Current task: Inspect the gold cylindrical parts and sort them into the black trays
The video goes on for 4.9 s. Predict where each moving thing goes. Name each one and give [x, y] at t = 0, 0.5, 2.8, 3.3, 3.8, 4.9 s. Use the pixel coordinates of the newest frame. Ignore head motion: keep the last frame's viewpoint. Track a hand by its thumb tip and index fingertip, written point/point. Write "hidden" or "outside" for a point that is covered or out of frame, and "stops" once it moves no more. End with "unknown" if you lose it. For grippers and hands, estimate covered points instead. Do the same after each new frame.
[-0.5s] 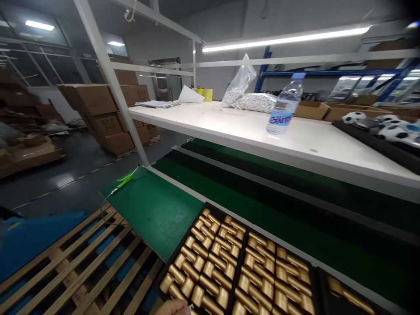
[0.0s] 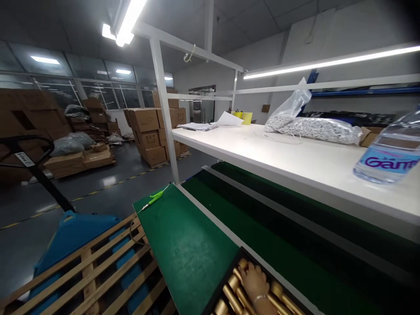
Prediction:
gold handheld mini fan: [247, 269] outside outside hidden hidden hidden
gold handheld mini fan: hidden hidden [263, 298] [254, 289] outside outside
right hand: [240, 262]/[248, 263] outside outside [264, 308]/[263, 293] outside outside

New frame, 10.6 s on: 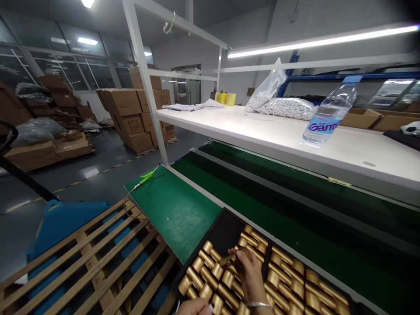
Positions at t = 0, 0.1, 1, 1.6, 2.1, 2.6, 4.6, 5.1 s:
gold handheld mini fan: [231, 258] [244, 281] outside outside outside hidden hidden hidden
right hand: [238, 251]/[238, 251] [247, 257]/[245, 262] [278, 291]/[271, 301] [285, 294]/[270, 304] outside outside/[317, 313] unknown

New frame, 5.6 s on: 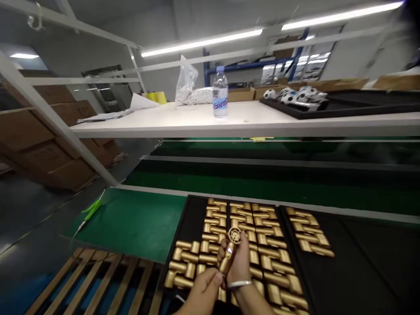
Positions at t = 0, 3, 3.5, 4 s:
gold handheld mini fan: hidden [186, 247] [204, 253] [211, 254]
right hand: [241, 232]/[225, 243] [190, 250]/[190, 242] [208, 229]/[206, 243] [215, 233]/[211, 247]

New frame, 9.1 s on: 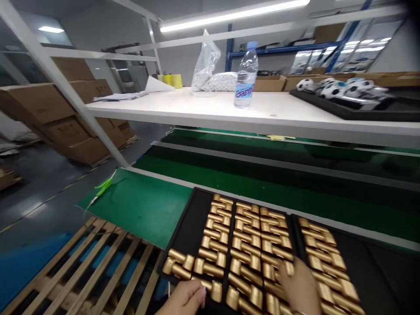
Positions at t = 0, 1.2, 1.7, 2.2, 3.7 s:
gold handheld mini fan: hidden [209, 259] [207, 263] [322, 250] hidden
left hand: [206, 287]/[200, 308] [197, 278]/[197, 294] [195, 281]/[195, 300] [208, 293]/outside [141, 270]/[148, 288]

